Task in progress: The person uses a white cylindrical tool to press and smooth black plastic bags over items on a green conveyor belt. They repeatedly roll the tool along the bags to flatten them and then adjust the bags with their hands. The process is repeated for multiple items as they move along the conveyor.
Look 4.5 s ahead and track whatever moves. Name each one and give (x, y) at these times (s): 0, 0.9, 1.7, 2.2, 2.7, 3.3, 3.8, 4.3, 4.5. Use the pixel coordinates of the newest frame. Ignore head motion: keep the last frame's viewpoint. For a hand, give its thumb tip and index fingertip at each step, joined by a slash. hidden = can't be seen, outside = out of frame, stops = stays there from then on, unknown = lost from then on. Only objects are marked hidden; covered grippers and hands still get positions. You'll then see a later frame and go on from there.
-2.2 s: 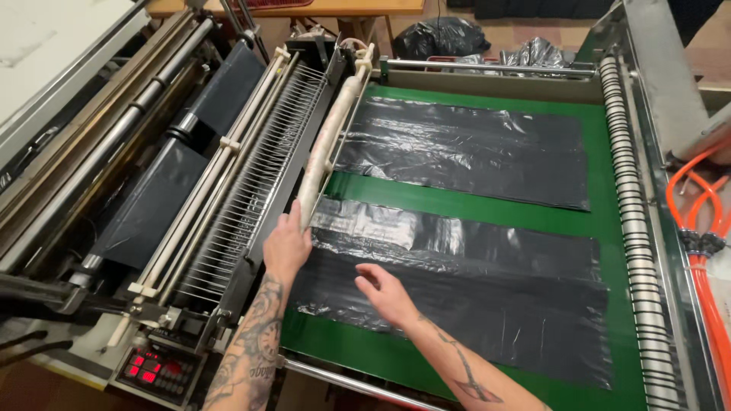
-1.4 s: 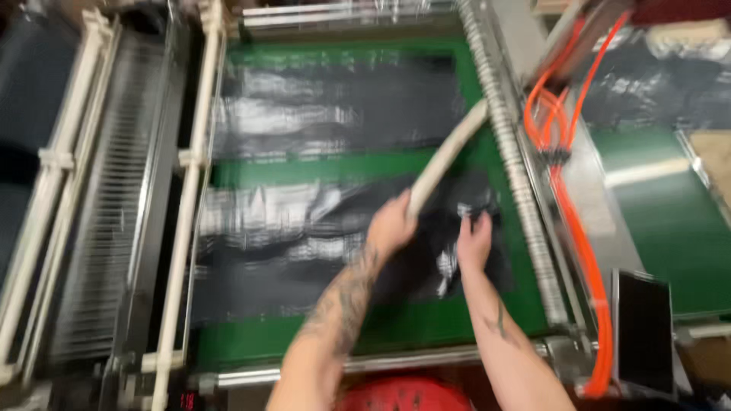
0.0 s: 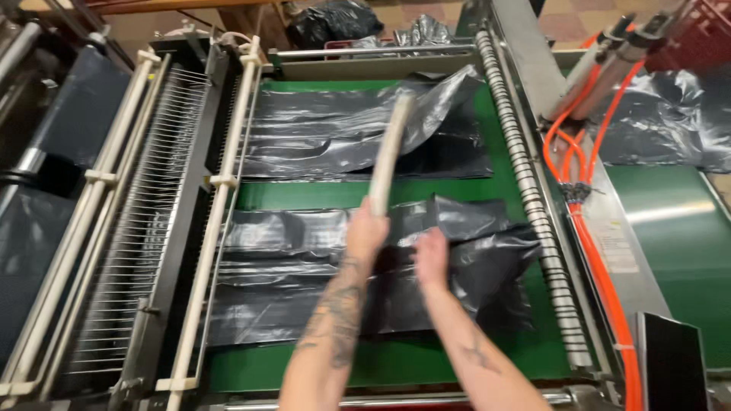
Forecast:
white cylindrical stick: (376, 217) (234, 241) (417, 231) (348, 240) (212, 257) (415, 239) (349, 240) (203, 265) (228, 246)
black plastic bag: hidden hidden (363, 279) (378, 278) (378, 278) hidden hidden hidden hidden
black plastic bag: hidden hidden hidden hidden hidden (361, 281) (379, 282) (379, 282) hidden
left hand: (384, 220)/(373, 202) (251, 255)/(224, 230) (426, 235)/(411, 212) (360, 240)/(343, 218) (230, 268)/(204, 243) (425, 243)/(410, 219) (360, 246)/(342, 223) (223, 277)/(193, 253) (246, 255)/(219, 234)
right hand: (421, 240)/(427, 234) (316, 272)/(314, 259) (469, 252)/(484, 246) (399, 267)/(406, 255) (280, 307)/(269, 301) (460, 257)/(465, 257) (417, 262)/(422, 254) (283, 322)/(275, 312) (284, 318)/(283, 298)

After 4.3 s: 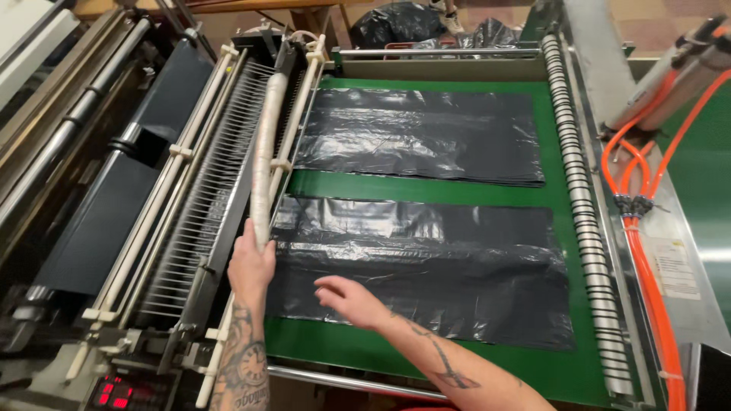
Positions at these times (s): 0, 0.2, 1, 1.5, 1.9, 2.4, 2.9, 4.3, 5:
white cylindrical stick: (259, 231) (282, 217) (421, 230) (271, 218) (323, 205) (462, 238) (326, 280) (387, 209) (291, 218)
black plastic bag: hidden (332, 256) (419, 270) (419, 270) hidden hidden hidden hidden hidden
black plastic bag: hidden hidden hidden hidden (351, 256) (400, 270) (411, 268) hidden hidden
left hand: (274, 243)/(252, 219) (296, 227)/(275, 205) (430, 238)/(420, 209) (282, 228)/(263, 205) (335, 215)/(319, 193) (474, 240)/(463, 217) (335, 293)/(318, 267) (391, 218)/(391, 213) (304, 225)/(286, 203)
right hand: (322, 291)/(316, 282) (323, 288)/(324, 271) (459, 258)/(470, 248) (335, 248)/(329, 240) (343, 275)/(351, 256) (510, 286)/(537, 274) (480, 337)/(500, 315) (464, 333)/(466, 330) (332, 297)/(333, 278)

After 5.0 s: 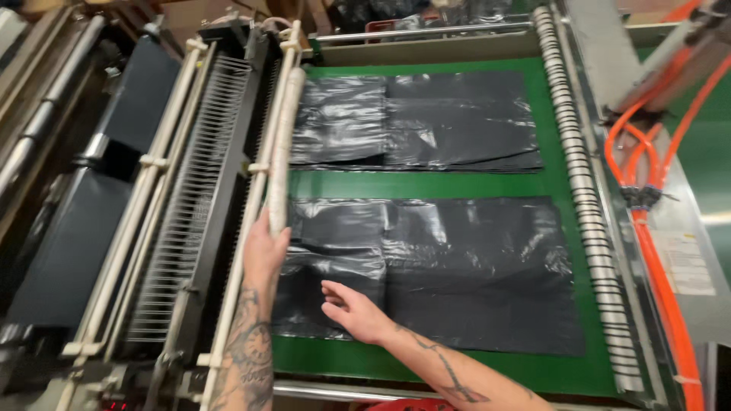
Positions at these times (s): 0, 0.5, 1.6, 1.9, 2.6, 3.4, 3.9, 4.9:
white cylindrical stick: (278, 223) (451, 237) (349, 229) (415, 232) (474, 246) (402, 230) (367, 230) (481, 234)
black plastic bag: (326, 268) (391, 267) (402, 280) (402, 280) (402, 280) (402, 280) hidden hidden
black plastic bag: hidden hidden hidden hidden hidden hidden (329, 263) (386, 277)
left hand: (292, 229)/(271, 207) (462, 238)/(453, 217) (277, 266)/(274, 255) (353, 292)/(352, 279) (351, 322)/(340, 301) (331, 314)/(323, 298) (318, 255)/(314, 245) (331, 345)/(325, 334)
right hand: (327, 304)/(326, 282) (538, 265)/(557, 268) (361, 264)/(363, 225) (429, 294)/(439, 250) (473, 286)/(490, 243) (409, 267)/(409, 226) (373, 254)/(370, 219) (470, 256)/(489, 224)

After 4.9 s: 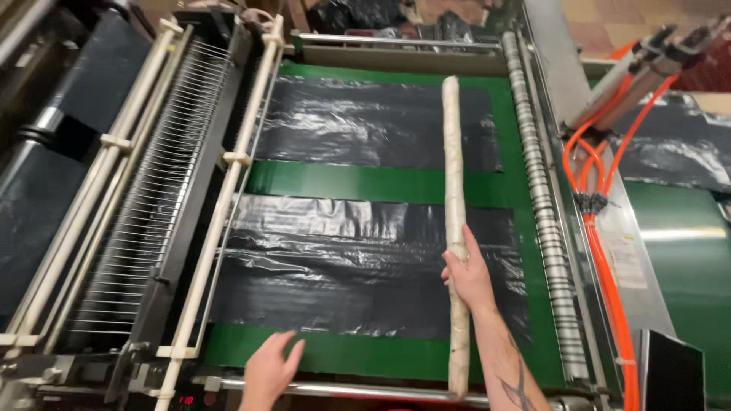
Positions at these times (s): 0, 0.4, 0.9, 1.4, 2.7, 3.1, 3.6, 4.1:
white cylindrical stick: (456, 234) (397, 227) (327, 234) (415, 231) (325, 252) (464, 246) (476, 237) (320, 251)
black plastic bag: hidden hidden hidden (362, 265) (403, 282) hidden hidden hidden
black plastic bag: hidden hidden hidden hidden (274, 266) (353, 263) (376, 276) (376, 276)
left hand: (304, 345)/(298, 334) (287, 346)/(284, 348) (271, 329)/(274, 329) (406, 248)/(396, 237) (268, 258)/(257, 245) (453, 273)/(441, 260) (464, 297)/(470, 283) (260, 294)/(256, 281)
right hand: (445, 255)/(463, 225) (392, 248)/(401, 212) (338, 264)/(331, 226) (409, 242)/(421, 219) (335, 280)/(329, 246) (455, 253)/(467, 230) (463, 255)/(478, 228) (327, 289)/(325, 250)

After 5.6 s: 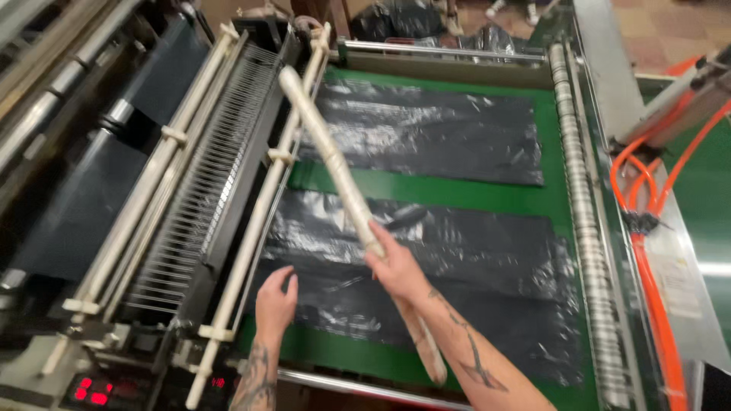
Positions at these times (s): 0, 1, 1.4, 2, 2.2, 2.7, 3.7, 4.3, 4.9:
white cylindrical stick: (367, 231) (541, 252) (429, 213) (367, 235) (437, 233) (526, 242) (395, 237) (510, 247) (360, 240)
black plastic bag: hidden (385, 267) (401, 272) (401, 272) hidden hidden hidden hidden hidden
black plastic bag: hidden hidden hidden (325, 255) (363, 259) (388, 266) (388, 266) hidden hidden
black plastic bag: hidden hidden hidden hidden hidden hidden (363, 260) (410, 274) (410, 274)
left hand: (294, 275)/(293, 265) (529, 350)/(529, 335) (365, 272)/(361, 261) (323, 239)/(318, 229) (431, 260)/(426, 251) (485, 310)/(485, 293) (366, 238)/(360, 226) (466, 312)/(464, 290) (290, 269)/(284, 258)
right hand: (368, 257)/(369, 223) (525, 261)/(540, 240) (424, 239)/(435, 210) (363, 248)/(372, 216) (429, 243)/(437, 232) (510, 252)/(528, 231) (389, 240)/(401, 214) (499, 255)/(518, 235) (366, 273)/(362, 236)

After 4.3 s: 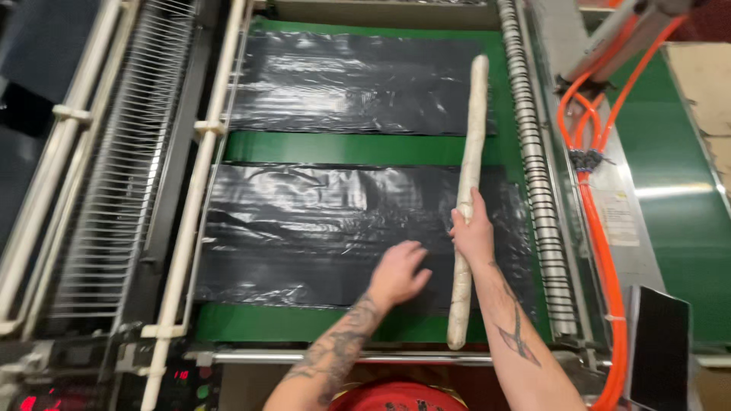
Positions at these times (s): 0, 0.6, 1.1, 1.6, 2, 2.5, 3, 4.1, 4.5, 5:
white cylindrical stick: (466, 203) (307, 215) (383, 196) (452, 191) (348, 185) (305, 217) (479, 214) (299, 216) (474, 206) (392, 188)
black plastic bag: hidden hidden (313, 234) (356, 233) (361, 246) hidden hidden hidden hidden hidden
black plastic bag: hidden hidden hidden hidden hidden (270, 238) (349, 238) (418, 250) hidden hidden
black plastic bag: hidden hidden hidden hidden hidden hidden hidden (272, 232) (353, 242) (359, 244)
left hand: (428, 271)/(425, 250) (241, 252)/(233, 242) (366, 212)/(357, 197) (436, 245)/(436, 229) (288, 248)/(285, 238) (263, 234)/(263, 222) (486, 292)/(485, 257) (265, 215)/(267, 211) (481, 266)/(481, 247) (345, 267)/(347, 257)
right hand: (456, 212)/(473, 190) (317, 248)/(309, 210) (376, 201)/(393, 178) (443, 210)/(455, 181) (353, 220)/(357, 181) (306, 234)/(312, 199) (467, 216)/(485, 193) (302, 234)/(306, 198) (458, 217)/(474, 195) (386, 216)/(393, 184)

